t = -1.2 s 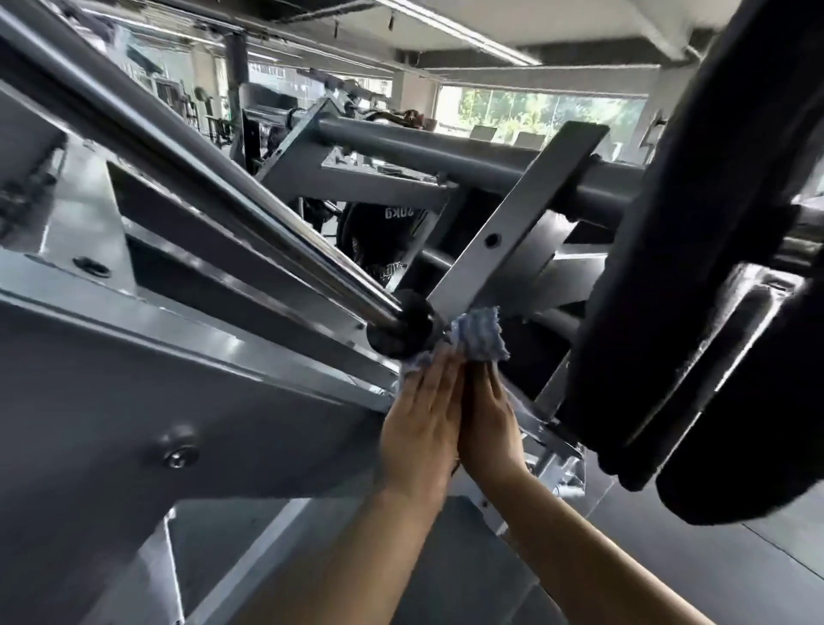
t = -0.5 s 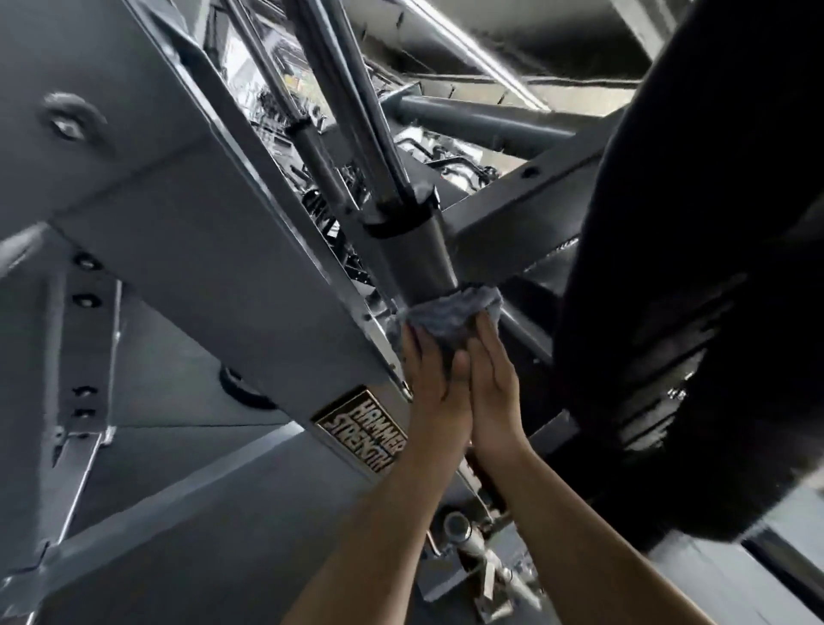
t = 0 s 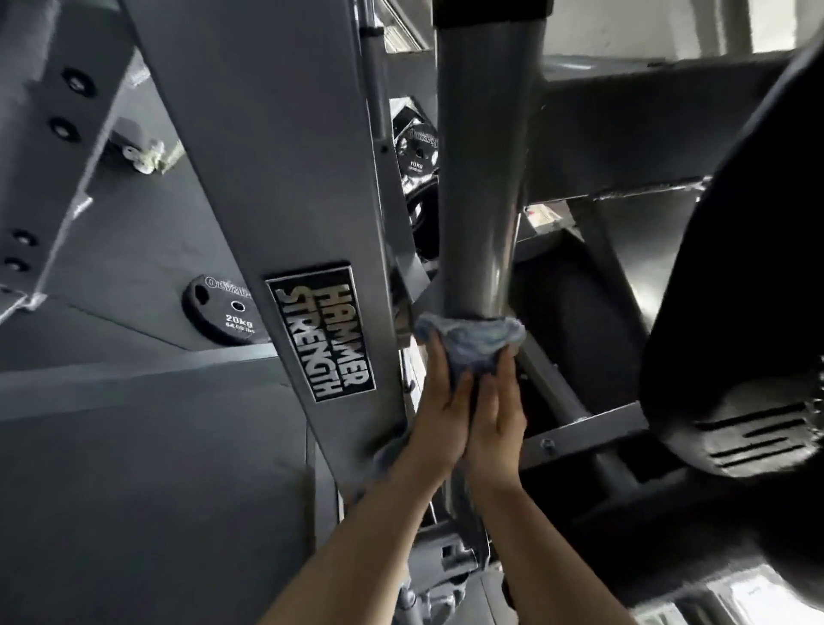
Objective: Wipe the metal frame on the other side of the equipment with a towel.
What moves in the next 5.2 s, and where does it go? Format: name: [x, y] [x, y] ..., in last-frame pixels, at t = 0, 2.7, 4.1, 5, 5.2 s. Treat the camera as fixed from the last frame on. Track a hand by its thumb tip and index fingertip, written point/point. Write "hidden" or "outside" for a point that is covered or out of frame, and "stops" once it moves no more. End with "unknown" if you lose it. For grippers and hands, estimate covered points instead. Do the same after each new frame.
blue and white patterned towel: [470, 341] outside [290, 212] [291, 274] [329, 377]
left hand: [478, 363]/[437, 319] outside [298, 122]/[274, 181] [200, 194]/[303, 219] [285, 320]/[361, 337]
right hand: [484, 372]/[502, 327] outside [383, 119]/[353, 158] [339, 201]/[377, 203] [370, 335]/[391, 334]

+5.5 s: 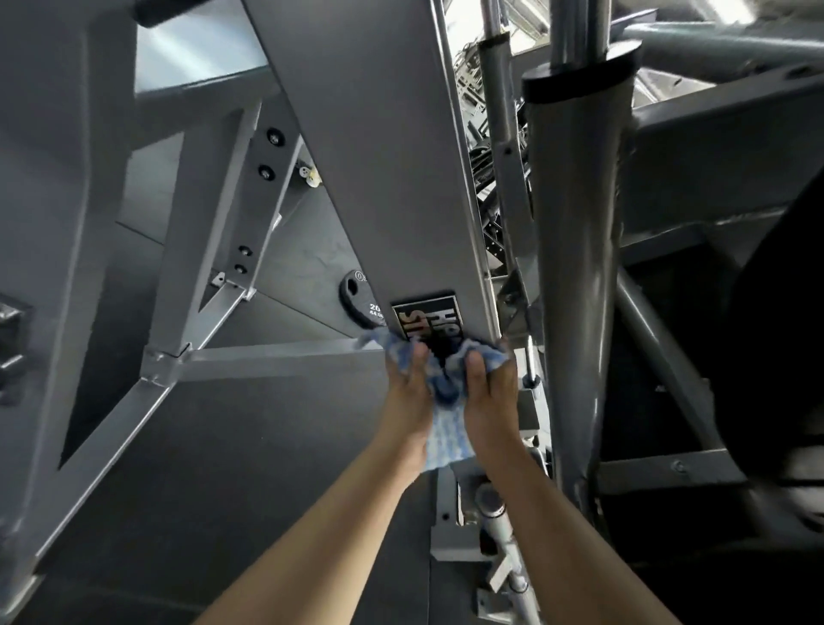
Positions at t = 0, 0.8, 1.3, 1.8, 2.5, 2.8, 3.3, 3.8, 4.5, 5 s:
blue and white patterned towel: [445, 390] [483, 463] [476, 432] [483, 454] [490, 518] [491, 547] [501, 547] [485, 528] [482, 555] [494, 597]
left hand: [433, 326]/[427, 336] [462, 436]/[457, 433] [418, 396]/[440, 397] [427, 412]/[461, 430] [478, 503]/[484, 519] [459, 543]/[483, 550] [449, 521]/[457, 518] [481, 552]/[499, 542] [458, 527]/[480, 533] [460, 594]/[470, 586]
right hand: [465, 342]/[489, 336] [521, 432]/[499, 441] [517, 383]/[497, 383] [521, 418]/[499, 420] [507, 527]/[493, 525] [524, 555]/[510, 563] [564, 519]/[559, 526] [493, 539]/[482, 538] [503, 553]/[491, 545] [523, 600]/[518, 579]

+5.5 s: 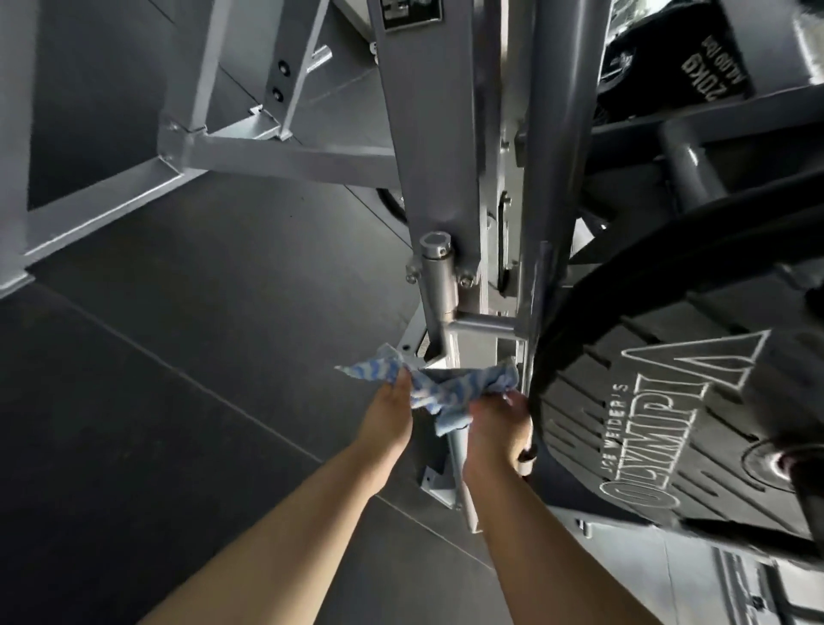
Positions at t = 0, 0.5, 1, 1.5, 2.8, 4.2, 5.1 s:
blue and white patterned towel: [445, 390] [466, 294] [450, 364] [469, 351] hidden outside outside
left hand: [402, 364]/[400, 361] [436, 286]/[445, 288] [400, 336]/[419, 345] [447, 330]/[443, 335] unknown
right hand: [484, 401]/[493, 390] [443, 318]/[470, 283] [439, 382]/[454, 380] [480, 355]/[472, 361] unknown

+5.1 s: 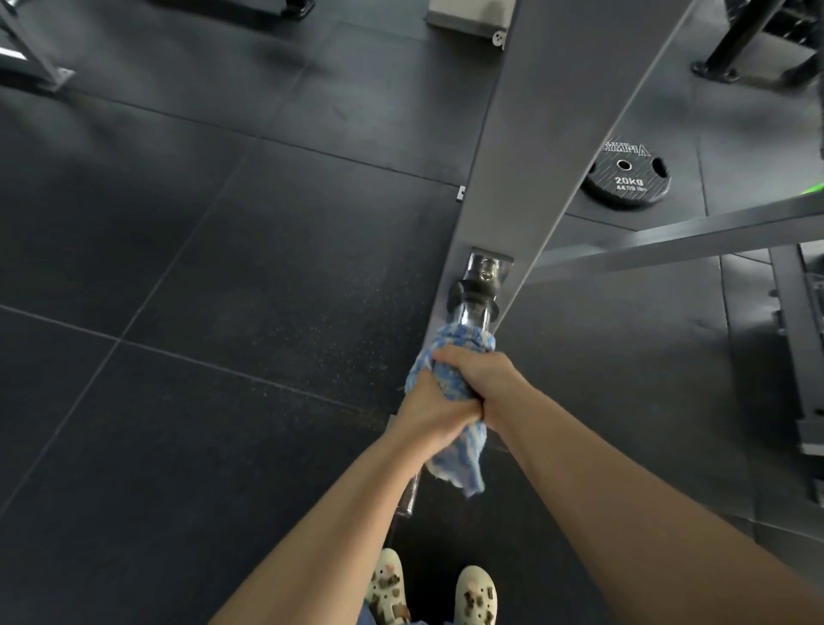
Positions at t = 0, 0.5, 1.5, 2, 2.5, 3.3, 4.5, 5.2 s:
blue and white patterned towel: [456, 399] [450, 389] [473, 299] [463, 408] [430, 520] [421, 449] [412, 509] [450, 387]
left hand: [487, 411]/[456, 377] [485, 401]/[474, 388] [455, 283]/[456, 291] [451, 396]/[455, 396] [401, 521]/[386, 490] [422, 414]/[413, 416] [400, 478]/[404, 489] [431, 399]/[412, 367]
right hand: [424, 353]/[442, 362] [436, 343]/[421, 375] [466, 291]/[466, 301] [447, 406]/[437, 397] [442, 505]/[451, 502] [416, 415]/[415, 421] [405, 471]/[418, 474] [478, 379]/[482, 385]

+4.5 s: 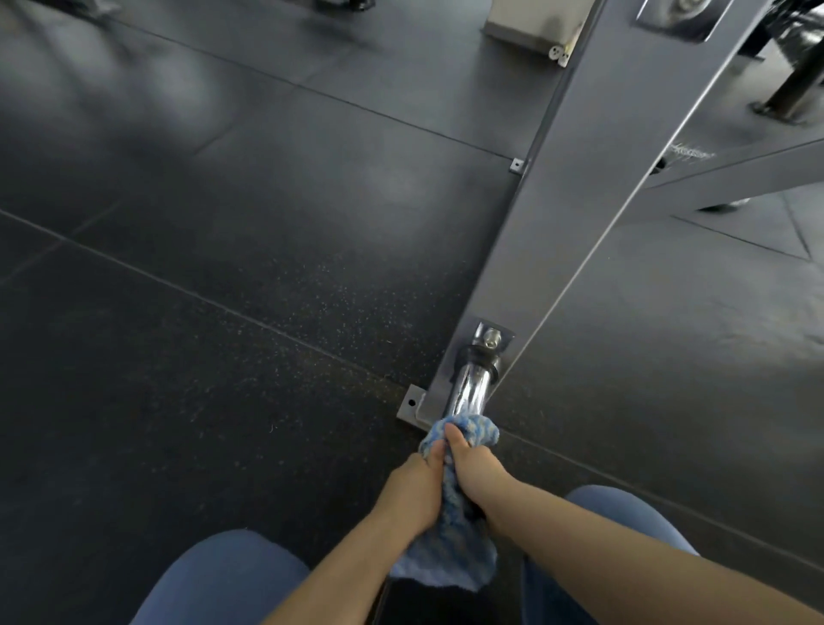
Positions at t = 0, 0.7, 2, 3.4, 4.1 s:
blue and white patterned towel: [452, 503] [639, 136] [632, 121] [544, 265] [520, 302]
left hand: [438, 437]/[437, 467] [603, 143]/[566, 66] [685, 68]/[655, 11] [559, 216]/[559, 191] [531, 280]/[536, 249]
right hand: [447, 429]/[462, 448] [716, 110]/[694, 166] outside [601, 178]/[567, 182] [596, 236]/[571, 226]

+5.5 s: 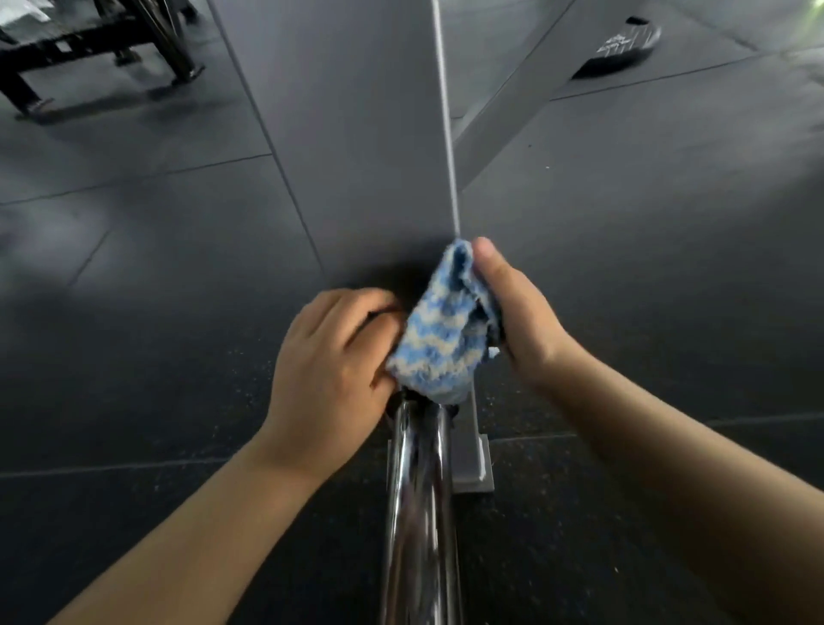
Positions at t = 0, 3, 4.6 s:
blue and white patterned towel: [445, 329] [380, 430] [413, 454]
left hand: [389, 338]/[395, 310] [385, 374]/[406, 374] [387, 396]/[422, 415]
right hand: [454, 247]/[432, 269] [461, 354]/[447, 374] [471, 317]/[448, 350]

